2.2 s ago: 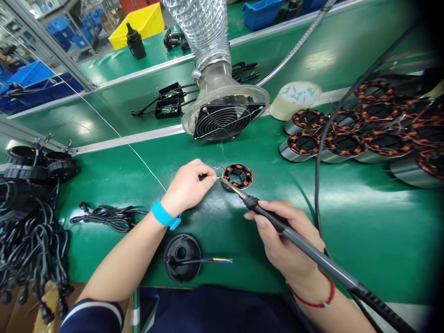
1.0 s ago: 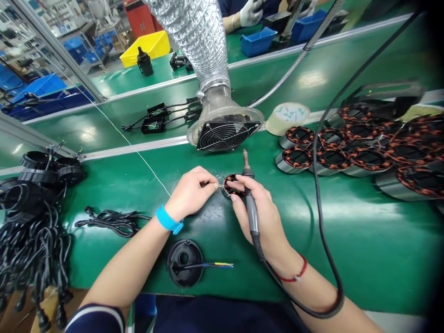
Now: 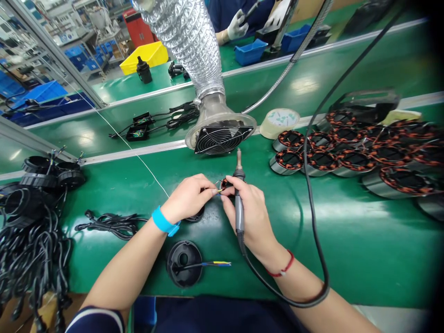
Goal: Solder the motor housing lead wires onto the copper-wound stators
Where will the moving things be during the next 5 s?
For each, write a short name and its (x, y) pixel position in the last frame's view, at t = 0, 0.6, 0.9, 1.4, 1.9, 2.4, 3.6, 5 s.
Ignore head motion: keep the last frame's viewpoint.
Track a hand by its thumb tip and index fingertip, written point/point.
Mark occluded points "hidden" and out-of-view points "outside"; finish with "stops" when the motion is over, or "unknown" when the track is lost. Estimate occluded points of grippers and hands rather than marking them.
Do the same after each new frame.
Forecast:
soldering iron: (239, 200) (253, 202) (257, 201) (248, 193) (290, 232) (287, 238) (287, 232) (242, 202)
black motor housing with cable: (196, 215) hidden hidden hidden hidden hidden hidden (192, 207)
left hand: (216, 190)/(220, 197) (222, 197)/(223, 202) (220, 197)/(224, 201) (215, 190)/(218, 195) (215, 190)/(218, 196) (216, 190)/(219, 195) (216, 190)/(219, 195) (208, 183)/(204, 192)
right hand: (226, 197)/(225, 178) (229, 197)/(238, 175) (232, 197)/(240, 175) (231, 189)/(234, 170) (261, 218)/(263, 203) (259, 224)/(264, 214) (259, 222)/(264, 208) (234, 201)/(226, 183)

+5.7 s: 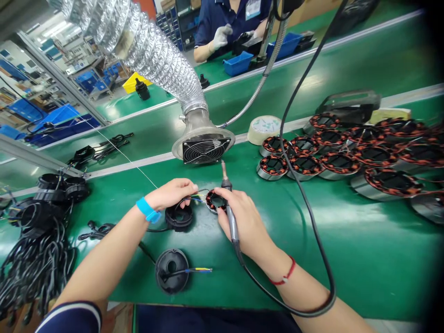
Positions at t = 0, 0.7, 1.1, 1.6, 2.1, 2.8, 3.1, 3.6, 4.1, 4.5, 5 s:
soldering iron: (230, 210) (231, 210) (230, 210) (227, 210) (221, 206) (267, 186) (262, 181) (244, 220) (226, 220) (227, 220) (239, 217)
copper-wound stator: (216, 201) (215, 201) (215, 201) (215, 201) (212, 202) (158, 161) stops
black motor housing with cable: (179, 216) (180, 217) (179, 217) (180, 220) (181, 235) (155, 185) stops
copper-wound stator: (272, 167) (272, 167) (272, 167) (272, 167) (272, 167) (272, 167) (257, 171) (217, 213) (212, 218) (212, 218) (222, 211)
left hand: (200, 190)/(195, 197) (200, 195)/(197, 197) (199, 200)/(190, 202) (200, 191)/(196, 200) (208, 213)/(207, 222) (139, 168)/(140, 177) (188, 211)/(190, 214) (203, 200)/(200, 207) (203, 204)/(201, 211) (204, 201)/(201, 211) (212, 220)/(209, 229)
right hand: (221, 209)/(214, 191) (222, 209)/(214, 193) (221, 208)/(214, 193) (214, 208)/(211, 189) (211, 202)/(206, 190) (262, 191)/(250, 181) (254, 187)/(247, 178) (229, 222)/(222, 206) (217, 228)/(210, 206) (217, 230)/(209, 206) (220, 221)/(221, 197)

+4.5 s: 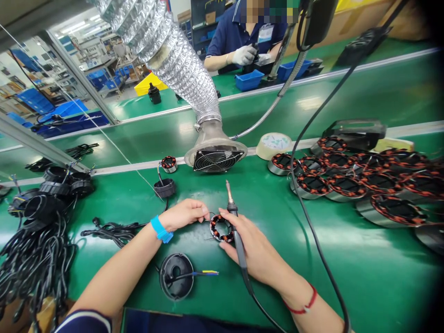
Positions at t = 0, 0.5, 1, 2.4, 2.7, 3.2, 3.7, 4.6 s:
soldering iron: (236, 231) (249, 230) (243, 227) (248, 238) (249, 237) (248, 239) (273, 253) (271, 255)
copper-wound stator: (221, 228) (233, 222) (230, 223) (227, 220) stops
black motor housing with cable: (176, 277) (176, 277) (176, 277) (197, 249) (197, 250) (193, 243) (192, 229) (193, 227)
left hand: (216, 210)/(209, 219) (223, 230)/(217, 238) (216, 229)/(210, 237) (212, 218)/(207, 222) (226, 231)/(218, 225) (220, 238)/(212, 238) (211, 211)/(210, 215) (213, 209)/(212, 215)
right hand: (224, 240)/(219, 215) (229, 231)/(232, 207) (232, 233)/(227, 208) (224, 233)/(233, 214) (224, 235)/(233, 214) (223, 232)/(229, 215) (252, 239)/(250, 228) (249, 244)/(249, 234)

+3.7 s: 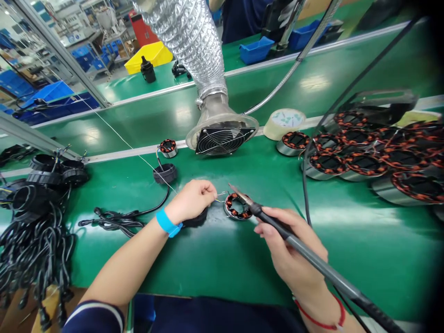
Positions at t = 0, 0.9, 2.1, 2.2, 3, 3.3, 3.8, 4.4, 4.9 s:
soldering iron: (288, 237) (285, 239) (249, 208) (249, 208) (254, 206) (251, 206) (251, 210) (252, 208) (245, 207)
right hand: (263, 223)/(261, 211) (259, 228)/(259, 218) (230, 202)/(232, 182) (230, 201)/(232, 183) (230, 200)/(238, 179) (230, 200)/(235, 181) (227, 202)/(234, 180) (229, 201)/(234, 181) (229, 200)/(228, 181)

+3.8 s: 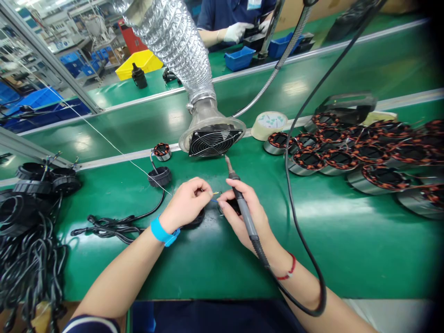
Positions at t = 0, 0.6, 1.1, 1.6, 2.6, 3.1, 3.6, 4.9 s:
soldering iron: (243, 207) (244, 205) (238, 205) (269, 222) (271, 242) (274, 243) (242, 207) (235, 210)
right hand: (221, 201)/(226, 180) (222, 200)/(226, 180) (223, 199)/(221, 181) (244, 210)/(243, 191) (245, 229)/(246, 220) (247, 227)/(247, 216) (227, 200)/(222, 184) (226, 209)/(219, 191)

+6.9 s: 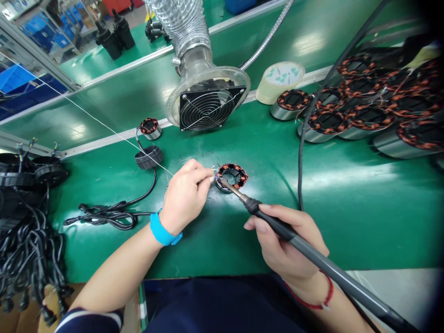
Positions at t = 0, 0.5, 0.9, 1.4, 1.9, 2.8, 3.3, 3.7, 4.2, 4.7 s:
soldering iron: (290, 235) (288, 229) (273, 199) (238, 189) (241, 187) (234, 180) (226, 184) (226, 185) (228, 186) (247, 209)
copper-wound stator: (231, 178) (231, 178) (228, 177) (225, 177) (227, 176) (223, 195) (221, 201) stops
left hand: (210, 176)/(218, 180) (210, 176)/(218, 178) (210, 175)/(218, 177) (207, 176)/(214, 177) (208, 181)/(212, 184) (199, 185)/(198, 197) (191, 195)/(193, 200) (204, 189)/(199, 200) (212, 187)/(206, 192) (212, 189)/(202, 194)
right hand: (253, 221)/(259, 210) (254, 215)/(258, 199) (242, 184)/(232, 166) (224, 185)/(215, 168) (232, 185)/(222, 167) (220, 175)/(213, 160) (217, 183)/(206, 169) (215, 184)/(206, 170) (219, 183)/(207, 167) (232, 201)/(222, 182)

